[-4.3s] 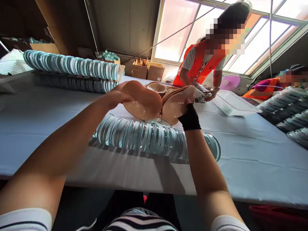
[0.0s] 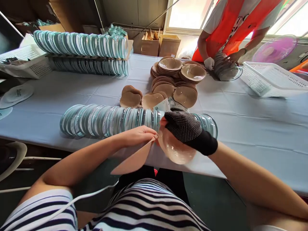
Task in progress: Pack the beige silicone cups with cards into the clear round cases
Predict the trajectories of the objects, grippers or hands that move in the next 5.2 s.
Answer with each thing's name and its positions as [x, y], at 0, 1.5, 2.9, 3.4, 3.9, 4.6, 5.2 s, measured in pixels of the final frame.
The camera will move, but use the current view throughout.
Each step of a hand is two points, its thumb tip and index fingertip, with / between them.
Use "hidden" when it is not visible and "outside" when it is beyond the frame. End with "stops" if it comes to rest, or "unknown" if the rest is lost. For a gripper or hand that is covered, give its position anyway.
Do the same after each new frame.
pair of beige silicone cups: [159, 149] [160, 141] [158, 132] [148, 153] [161, 121] [176, 125] [238, 141]
left hand: [157, 138]/[155, 147] [160, 136]/[156, 145] [143, 109]/[157, 118] [142, 135]/[148, 134] [139, 110]/[155, 107] [180, 135]/[167, 119] [206, 135]/[213, 132]
right hand: [163, 120]/[160, 123] [164, 133]/[156, 129] [159, 150]/[156, 152] [168, 105]/[165, 101] [181, 114]/[175, 110] [183, 128]/[175, 119] [253, 152]/[255, 143]

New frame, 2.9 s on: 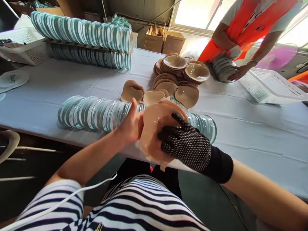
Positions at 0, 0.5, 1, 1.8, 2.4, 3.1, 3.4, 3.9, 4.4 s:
pair of beige silicone cups: [161, 130] [148, 150] [164, 119] [178, 124] [237, 143] [236, 155] [221, 156] [218, 152] [210, 134]
clear round case: [208, 128] [208, 128] [208, 128] [208, 128] [212, 133] [211, 134] [211, 133] [211, 133] [214, 134]
left hand: [147, 106]/[160, 116] [143, 132]/[149, 131] [143, 107]/[159, 105] [181, 135]/[169, 118] [205, 136]/[213, 133] [208, 138]/[210, 130] [209, 138]/[210, 128] [207, 135]/[208, 130] [210, 144]/[208, 129]
right hand: [161, 148]/[157, 150] [169, 104]/[167, 100] [187, 114]/[180, 109] [185, 127]/[178, 119] [251, 155]/[252, 147] [247, 170]/[246, 161] [228, 169]/[229, 162] [222, 165]/[223, 158] [210, 142]/[213, 137]

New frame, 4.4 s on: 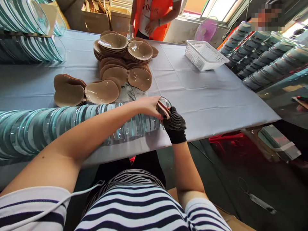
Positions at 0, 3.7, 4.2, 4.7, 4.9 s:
pair of beige silicone cups: [164, 110] hidden [154, 118] stops
pair of beige silicone cups: hidden [123, 135] [105, 84] [130, 124] [109, 135]
clear round case: [165, 109] hidden [153, 110] stops
left hand: [163, 120]/[161, 106] [105, 114]/[108, 117] [104, 112]/[115, 100] [119, 114]/[123, 125] [115, 112]/[123, 118]
right hand: [165, 117]/[168, 112] [107, 106]/[112, 113] unknown

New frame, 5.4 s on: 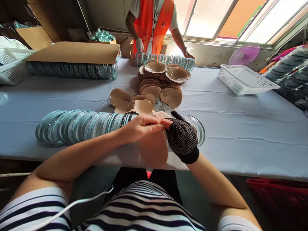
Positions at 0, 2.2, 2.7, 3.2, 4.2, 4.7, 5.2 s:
pair of beige silicone cups: [156, 138] [127, 124] [131, 130] [144, 120] [157, 111] [191, 101] [207, 135]
white printed card: hidden hidden hidden [138, 108] [154, 115] [187, 103] [202, 134]
left hand: [165, 127]/[169, 132] [129, 121]/[132, 119] [126, 122]/[129, 120] [125, 109]/[136, 105] [156, 118]/[150, 110] [188, 120]/[186, 114] [187, 134]/[188, 131]

